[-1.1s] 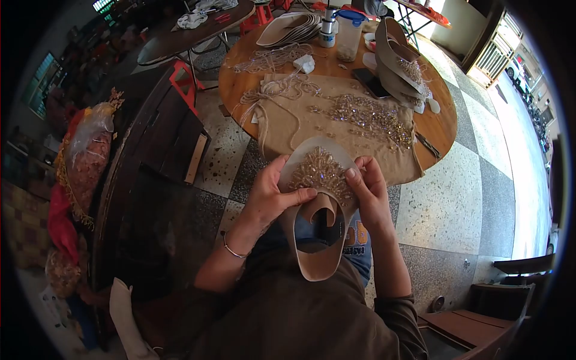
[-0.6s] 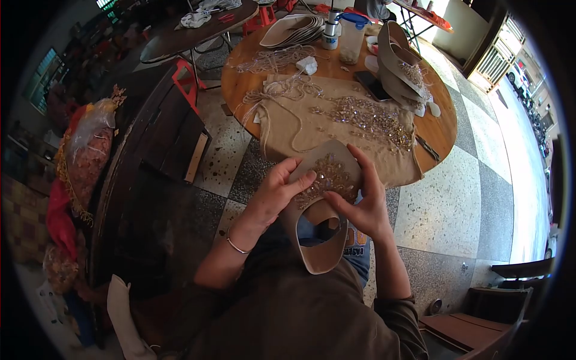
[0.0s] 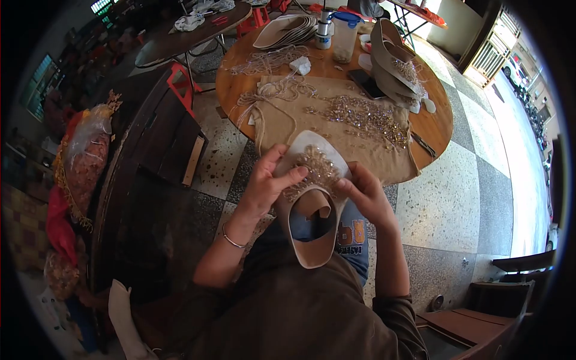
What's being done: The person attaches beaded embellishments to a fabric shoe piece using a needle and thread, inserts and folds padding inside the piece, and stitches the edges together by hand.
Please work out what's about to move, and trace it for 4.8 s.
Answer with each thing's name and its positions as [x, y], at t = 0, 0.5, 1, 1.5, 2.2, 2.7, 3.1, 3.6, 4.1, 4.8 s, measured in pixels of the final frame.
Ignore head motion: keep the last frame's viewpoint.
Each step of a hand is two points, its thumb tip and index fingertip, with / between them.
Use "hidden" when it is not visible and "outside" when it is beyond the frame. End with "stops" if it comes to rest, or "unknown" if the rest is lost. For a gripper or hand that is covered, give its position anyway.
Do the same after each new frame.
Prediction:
left hand: [305, 170]/[303, 155] [284, 158]/[298, 157] [284, 156]/[298, 155] [278, 154]/[288, 152] [277, 149]/[290, 148] [281, 152]/[291, 146] [279, 151]/[290, 146] [281, 150]/[291, 152] [278, 148]/[287, 150] [281, 144]/[289, 148]
right hand: [336, 185]/[335, 169] [352, 168]/[341, 172] [336, 190]/[343, 167] [349, 185]/[345, 167] [332, 191]/[341, 168] [337, 191]/[342, 168] [337, 188]/[336, 173] [333, 191]/[341, 172] [363, 171]/[344, 169] [358, 177]/[346, 174]

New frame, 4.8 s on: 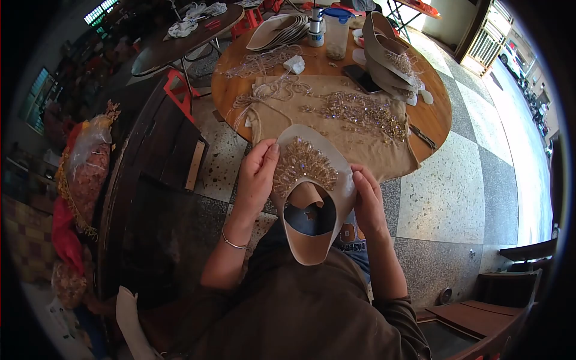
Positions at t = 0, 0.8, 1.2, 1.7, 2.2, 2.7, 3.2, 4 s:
beige beaded shoe upper: [309, 175] [339, 170] [345, 176] [343, 176] [335, 174] [370, 80] [388, 44] [414, 38]
left hand: [276, 145]/[284, 148] [332, 135]/[339, 138] [343, 178]/[346, 142] [344, 185]/[342, 142] [334, 162]/[337, 141] [269, 149]/[266, 136] [276, 188]/[275, 180] [318, 202]/[320, 194]
right hand: [355, 173]/[343, 170] [371, 173]/[364, 166] [361, 172]/[362, 167] [359, 174]/[360, 162] [356, 172]/[356, 157] [400, 61]/[387, 55] [404, 63]/[401, 68] [377, 199]/[349, 173]

